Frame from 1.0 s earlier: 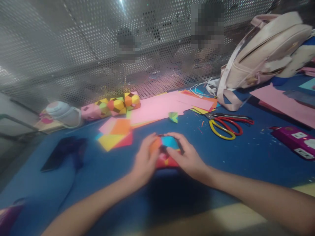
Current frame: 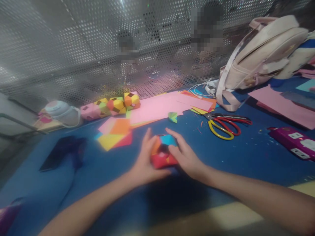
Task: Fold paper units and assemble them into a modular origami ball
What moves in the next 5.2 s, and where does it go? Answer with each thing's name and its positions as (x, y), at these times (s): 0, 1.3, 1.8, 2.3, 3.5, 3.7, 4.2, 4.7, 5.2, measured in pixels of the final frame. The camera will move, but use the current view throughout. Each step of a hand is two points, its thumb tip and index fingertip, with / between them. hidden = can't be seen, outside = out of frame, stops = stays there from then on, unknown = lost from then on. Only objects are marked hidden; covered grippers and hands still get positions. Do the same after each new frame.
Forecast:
multicolored modular origami ball: (164, 151) (163, 153) (160, 151) (160, 145) (160, 148) (161, 149) (162, 151) (160, 146) (162, 145)
left hand: (169, 173)/(156, 136) (156, 138)/(157, 134) (149, 133)/(153, 131) unknown
right hand: (168, 147)/(166, 130) (161, 152)/(159, 131) (166, 179)/(158, 136) (165, 167)/(165, 128) (164, 164)/(165, 133) (163, 163)/(165, 134) (164, 150)/(165, 132) (165, 156)/(162, 132) (167, 146)/(162, 131)

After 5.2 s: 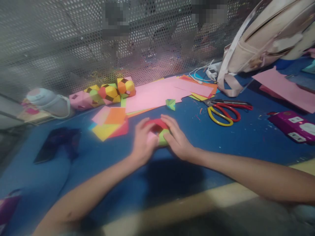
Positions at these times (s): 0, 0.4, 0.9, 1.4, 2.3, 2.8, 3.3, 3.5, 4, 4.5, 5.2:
left hand: (156, 138)/(155, 123) (156, 138)/(156, 125) (148, 141)/(148, 120) (145, 131)/(147, 118) (152, 132)/(147, 117) (153, 132)/(149, 117) (153, 132)/(149, 117) (153, 132)/(151, 118) (150, 132)/(144, 115) (153, 155)/(154, 123) (138, 119)/(140, 111)
right hand: (163, 134)/(159, 119) (161, 137)/(157, 122) (163, 132)/(157, 115) (161, 124)/(157, 115) (161, 125)/(158, 115) (162, 125)/(158, 114) (165, 128)/(160, 114) (163, 127)/(160, 115) (164, 130)/(159, 113) (166, 150)/(152, 123) (163, 111)/(159, 108)

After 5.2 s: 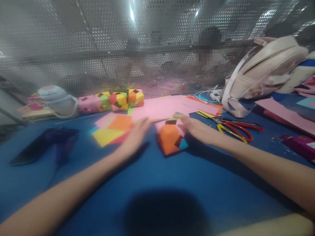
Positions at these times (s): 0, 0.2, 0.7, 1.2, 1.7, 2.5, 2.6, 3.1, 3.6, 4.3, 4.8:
multicolored modular origami ball: (171, 137) (171, 138) (170, 138) (168, 139) (168, 139) (166, 133) stops
left hand: (148, 124)/(150, 118) (171, 142)/(160, 120) (170, 138)/(171, 124) (170, 145)/(168, 126) (167, 147)/(168, 128) (162, 130)/(155, 115) (162, 129)/(157, 115) (161, 120)/(159, 115) (157, 118)/(158, 112) (151, 119)/(154, 113) (158, 122)/(157, 114)
right hand: (178, 116)/(169, 117) (181, 121)/(169, 116) (177, 125)/(169, 118) (168, 161)/(168, 122) (177, 161)/(165, 134) (174, 138)/(171, 114) (170, 143)/(169, 114) (167, 134)/(168, 115) (172, 121)/(169, 112) (178, 126)/(177, 110) (173, 145)/(173, 115)

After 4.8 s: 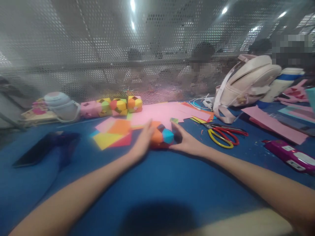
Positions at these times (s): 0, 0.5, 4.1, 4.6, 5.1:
multicolored modular origami ball: (162, 135) (158, 140) (149, 104) stops
orange paper square: (121, 127) (121, 127) (123, 135) (129, 140) (129, 146)
pile of colored paper squares: (109, 135) (109, 135) (108, 139) (110, 142) (107, 144)
left hand: (155, 126)/(155, 119) (147, 121)/(153, 121) (171, 173)/(169, 171) (166, 168)/(164, 168) (115, 113)/(119, 113)
right hand: (169, 148)/(169, 121) (172, 131)/(168, 124) (112, 139)/(113, 135) (121, 137)/(122, 129) (121, 132)/(123, 129)

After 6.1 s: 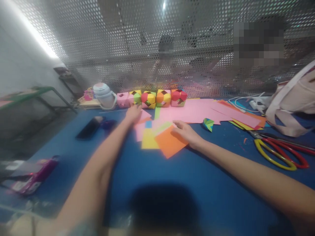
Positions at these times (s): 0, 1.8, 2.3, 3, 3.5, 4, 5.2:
red paper square: hidden hidden (175, 126) (193, 144) (194, 145) (194, 146) (188, 160)
orange paper square: (171, 142) (146, 145) (146, 145) (150, 143) (147, 146) (151, 146) (148, 143)
right hand: (172, 130)/(168, 123) (155, 120)/(156, 129) (180, 118)/(176, 116) (200, 137)/(196, 136) (202, 139)/(198, 135) (200, 140)/(197, 136) (198, 160)/(194, 161)

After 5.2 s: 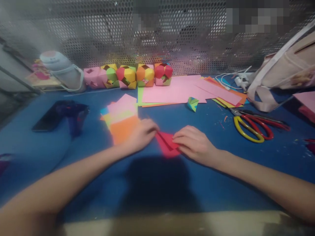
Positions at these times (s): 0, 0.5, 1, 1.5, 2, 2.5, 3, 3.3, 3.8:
right hand: (177, 143)/(173, 145) (176, 153)/(172, 154) (176, 154)/(172, 156) (176, 156)/(172, 157) (176, 159)/(171, 157) (176, 157)/(170, 157) (176, 148)/(166, 140) stops

